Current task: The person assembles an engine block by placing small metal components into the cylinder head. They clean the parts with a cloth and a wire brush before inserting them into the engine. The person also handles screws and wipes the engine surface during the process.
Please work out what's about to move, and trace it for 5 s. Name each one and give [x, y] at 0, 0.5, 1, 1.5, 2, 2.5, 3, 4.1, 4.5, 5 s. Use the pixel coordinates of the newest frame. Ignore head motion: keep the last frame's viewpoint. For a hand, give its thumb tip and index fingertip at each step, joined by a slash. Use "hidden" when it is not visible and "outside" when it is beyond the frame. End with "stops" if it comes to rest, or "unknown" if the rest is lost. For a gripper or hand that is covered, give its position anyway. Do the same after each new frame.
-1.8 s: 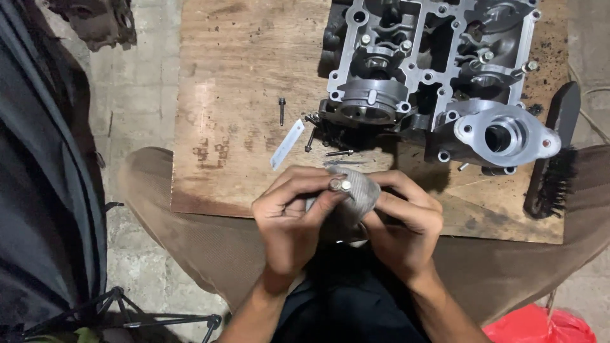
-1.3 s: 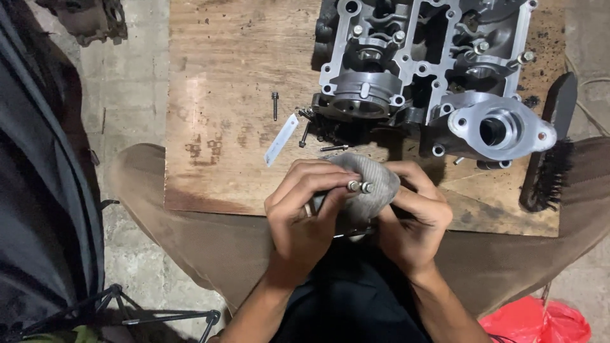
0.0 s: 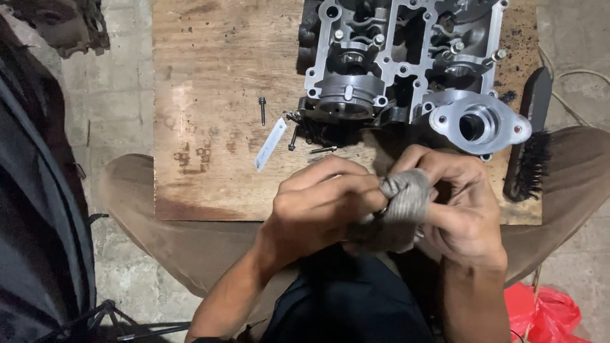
grey cloth rag: [396, 210] [393, 208] [383, 179] [373, 186] [415, 190] [384, 202] [374, 207] [348, 209] [347, 215] [355, 219]
left hand: [374, 205]/[374, 201] [375, 198]/[377, 195] [365, 174]/[373, 169] [351, 187]/[356, 188] [361, 183]/[349, 193] [369, 190]/[363, 193] [364, 193]/[359, 196] [322, 220]/[336, 218] [323, 222]/[332, 215] [331, 217]/[332, 210]
right hand: [404, 202]/[414, 195] [409, 200]/[412, 188] [387, 191]/[401, 173] [376, 202]/[389, 188] [428, 190]/[421, 171] [385, 183]/[393, 174] [380, 187]/[387, 182] [370, 227]/[362, 210] [364, 225]/[359, 211] [366, 214]/[361, 202]

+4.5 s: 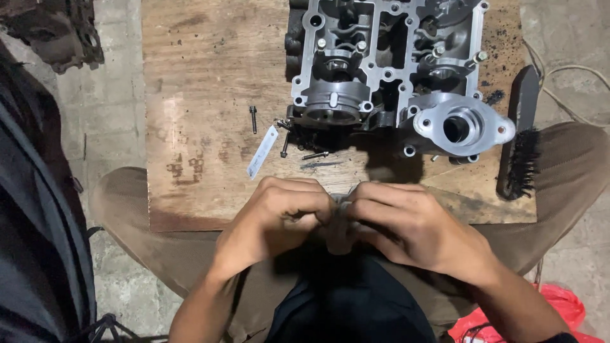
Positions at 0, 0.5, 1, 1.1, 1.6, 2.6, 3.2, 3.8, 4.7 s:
grey cloth rag: [340, 224] [348, 228] [391, 206] [383, 207] [348, 198] [349, 189] [351, 193] [326, 184] [326, 184]
steel flange bolt: hidden hidden [323, 190] [323, 190] [324, 190] [326, 189] [334, 185] [320, 214] hidden
steel flange bolt: hidden hidden [337, 193] [337, 194] hidden hidden hidden [340, 213] [401, 216]
left hand: [317, 233]/[325, 225] [325, 226]/[325, 220] [319, 190]/[315, 181] [319, 189]/[314, 180] [325, 186]/[331, 186] [322, 189]/[320, 185] [322, 194]/[327, 180] [318, 213]/[324, 204] [392, 226]/[400, 218]
right hand: [358, 233]/[352, 220] [359, 222]/[354, 211] [404, 208]/[407, 193] [393, 205]/[397, 187] [355, 206]/[366, 187] [340, 235]/[359, 201] [346, 209]/[352, 215] [339, 187]/[339, 173] [402, 230]/[409, 213]

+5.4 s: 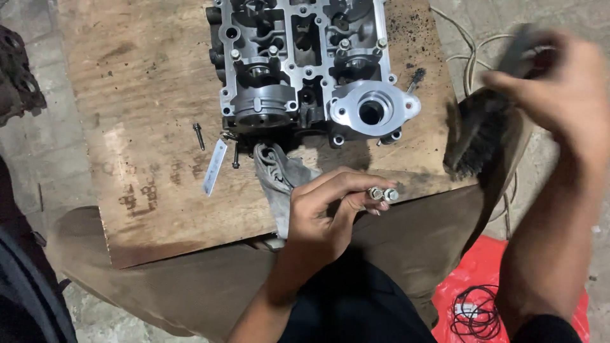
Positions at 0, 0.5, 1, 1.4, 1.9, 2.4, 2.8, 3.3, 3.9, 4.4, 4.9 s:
black wire brush: [491, 110] [471, 143] [508, 221] [469, 231] [464, 241] [449, 231] [482, 291] [463, 290] [435, 229] [448, 219] [444, 167]
steel flange bolt: [376, 193] [376, 195] [416, 205] hidden hidden hidden hidden hidden hidden hidden [379, 221]
steel flange bolt: [391, 195] [391, 200] [427, 210] hidden hidden hidden hidden hidden hidden hidden [393, 225]
left hand: [369, 193]/[388, 189] [368, 199]/[389, 195] [380, 210]/[416, 203] [381, 218]/[415, 211] [376, 220]/[403, 214] [370, 217]/[394, 208] [372, 216]/[392, 205] [376, 216]/[391, 204] [374, 227]/[383, 210] [379, 229]/[385, 219] [352, 231]/[375, 212]
right hand: [496, 83]/[524, 55] [490, 174]/[506, 126] [515, 177]/[523, 170] [466, 183]/[488, 175] [455, 188]/[475, 182] [447, 188]/[459, 177] [458, 192]/[469, 163] [449, 201]/[465, 169] [435, 188]/[464, 174] [460, 176]/[474, 164] [472, 125]/[483, 115]

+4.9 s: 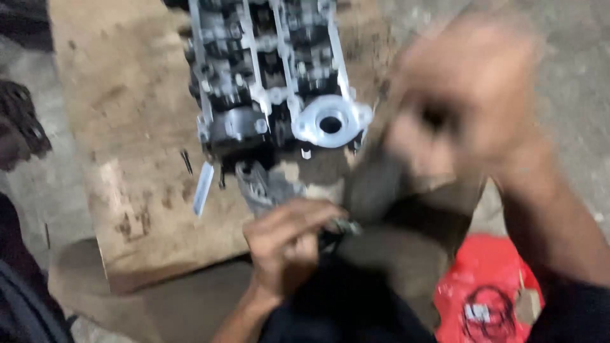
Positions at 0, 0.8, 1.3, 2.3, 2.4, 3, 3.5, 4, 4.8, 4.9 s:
grey cloth rag: [267, 189] [267, 189] [267, 189] [267, 189] [267, 189] [261, 206] [265, 223] [272, 224] [292, 224] [297, 228]
black wire brush: [386, 171] [395, 167] [390, 202] [393, 176] [384, 170] [361, 157] stops
steel flange bolt: [341, 225] [289, 216] [315, 211] [267, 228] [254, 221] [233, 218] hidden hidden hidden hidden
steel flange bolt: [354, 228] [301, 218] [326, 214] [276, 230] [263, 222] [241, 216] hidden hidden hidden hidden
left hand: [318, 236]/[335, 217] [286, 211]/[294, 209] [295, 217]/[312, 206] [266, 230]/[272, 220] [255, 226]/[256, 217] [223, 220]/[231, 216] [247, 240]/[251, 233] [242, 239]/[251, 223] [256, 232]/[260, 227] [254, 232]/[257, 234]
right hand: [404, 133]/[411, 124] [401, 152]/[401, 142] [390, 163]/[400, 169] [396, 149]/[407, 156] [389, 148]/[401, 148] [261, 199]/[251, 177] [273, 234]/[269, 221] [287, 232]/[271, 217] [300, 222]/[273, 219] [305, 222]/[276, 217]

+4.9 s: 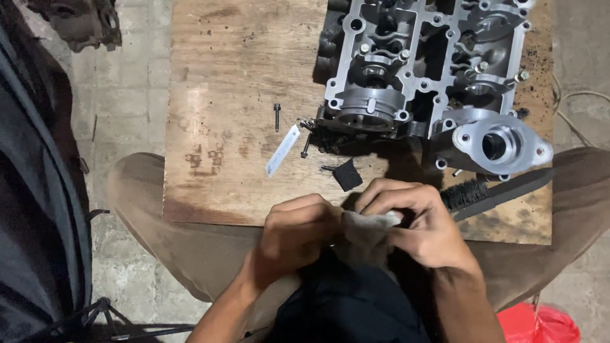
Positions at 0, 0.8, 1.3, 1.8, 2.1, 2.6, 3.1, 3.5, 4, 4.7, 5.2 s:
grey cloth rag: [367, 236] [370, 218] stops
steel flange bolt: hidden [344, 187] [333, 85] outside outside outside outside outside outside outside outside
steel flange bolt: hidden [362, 190] [425, 72] outside outside outside outside outside outside outside outside
left hand: [331, 229]/[338, 235] [349, 195]/[354, 184] [369, 97]/[376, 76] outside outside outside outside outside outside outside outside
right hand: [385, 237]/[361, 222] [389, 224]/[408, 193] [469, 113]/[482, 76] outside outside outside outside outside outside outside outside

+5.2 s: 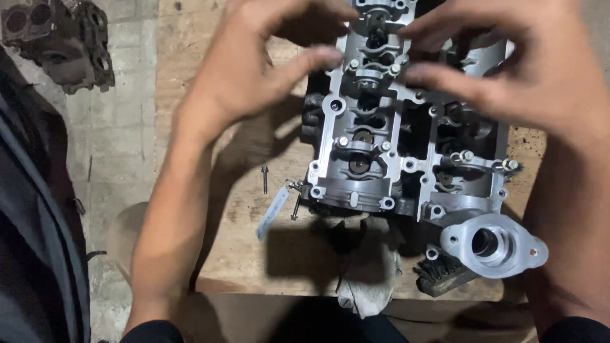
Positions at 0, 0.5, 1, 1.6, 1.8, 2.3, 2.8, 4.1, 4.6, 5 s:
grey cloth rag: [369, 267] [369, 267] [369, 267] [369, 267] [369, 267] [369, 267] [369, 267] [364, 292] [376, 285] [393, 279]
steel flange bolt: hidden hidden hidden [319, 235] [312, 238] [356, 291] outside hidden [355, 305] hidden
steel flange bolt: hidden hidden hidden hidden [336, 242] [368, 297] outside hidden hidden hidden
left hand: [342, 62]/[349, 13] [268, 200]/[267, 189] [330, 242]/[320, 230] [332, 236]/[324, 233] [313, 248]/[305, 237] [354, 313]/[348, 283] outside [346, 325]/[360, 320] [356, 310]/[359, 309] [374, 340]/[399, 341]
right hand: [413, 79]/[413, 27] [507, 334]/[480, 312] [353, 268]/[348, 260] [348, 237]/[347, 224] [350, 249]/[346, 245] [361, 312]/[370, 305] outside/[374, 331] [365, 329]/[371, 308] [414, 326]/[437, 298] outside/[425, 341]

